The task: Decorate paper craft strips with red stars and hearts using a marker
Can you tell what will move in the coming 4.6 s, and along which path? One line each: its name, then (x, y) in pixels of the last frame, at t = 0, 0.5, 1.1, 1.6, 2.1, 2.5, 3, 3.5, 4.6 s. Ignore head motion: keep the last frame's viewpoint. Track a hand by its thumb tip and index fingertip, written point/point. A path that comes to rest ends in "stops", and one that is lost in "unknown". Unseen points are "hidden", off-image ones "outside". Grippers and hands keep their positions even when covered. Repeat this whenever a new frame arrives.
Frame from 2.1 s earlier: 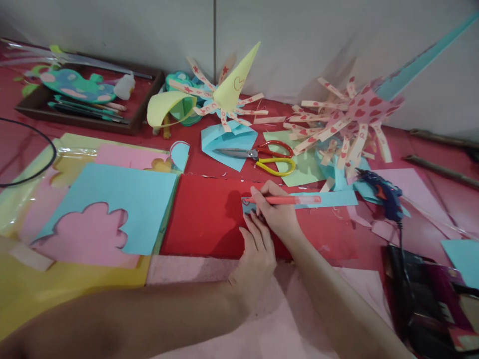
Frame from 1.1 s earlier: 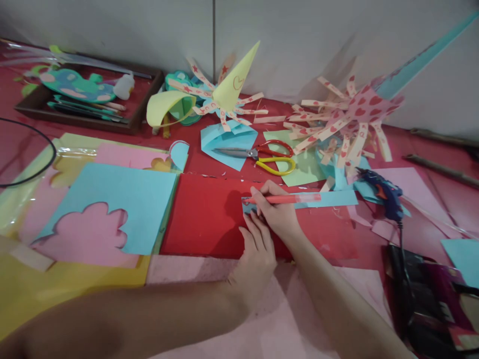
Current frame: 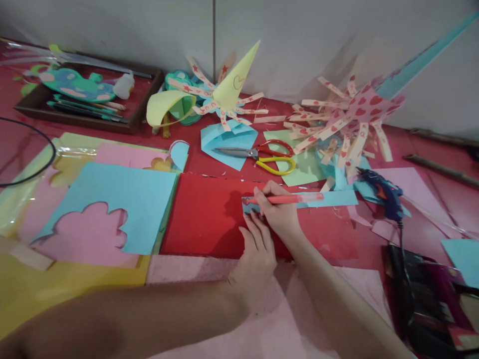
red marker pen: (285, 199) (287, 196) (287, 197) (287, 197) (287, 198) (287, 198) (287, 196) (301, 192) (297, 191)
right hand: (256, 188)/(266, 205) (257, 187)/(268, 205) (259, 186)/(267, 203) (259, 186)/(267, 203) (259, 189)/(268, 205) (258, 188)/(268, 205) (257, 185)/(267, 203) (279, 176)/(275, 194) (275, 176)/(269, 192)

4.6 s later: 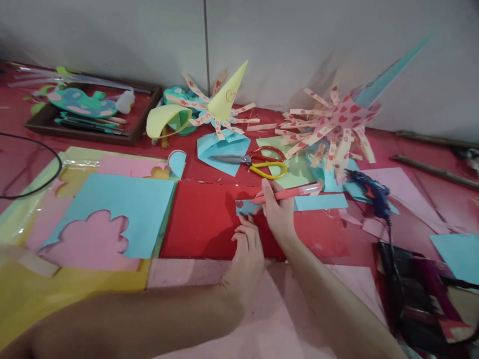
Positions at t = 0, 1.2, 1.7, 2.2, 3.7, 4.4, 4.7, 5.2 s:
red marker pen: (287, 193) (290, 198) (283, 208) (284, 206) (286, 201) stops
right hand: (265, 180)/(261, 196) (265, 185)/(265, 202) (256, 195)/(266, 209) (258, 195)/(268, 210) (268, 186)/(264, 206) (256, 191)/(269, 206) (259, 192)/(272, 208) (261, 189)/(273, 209)

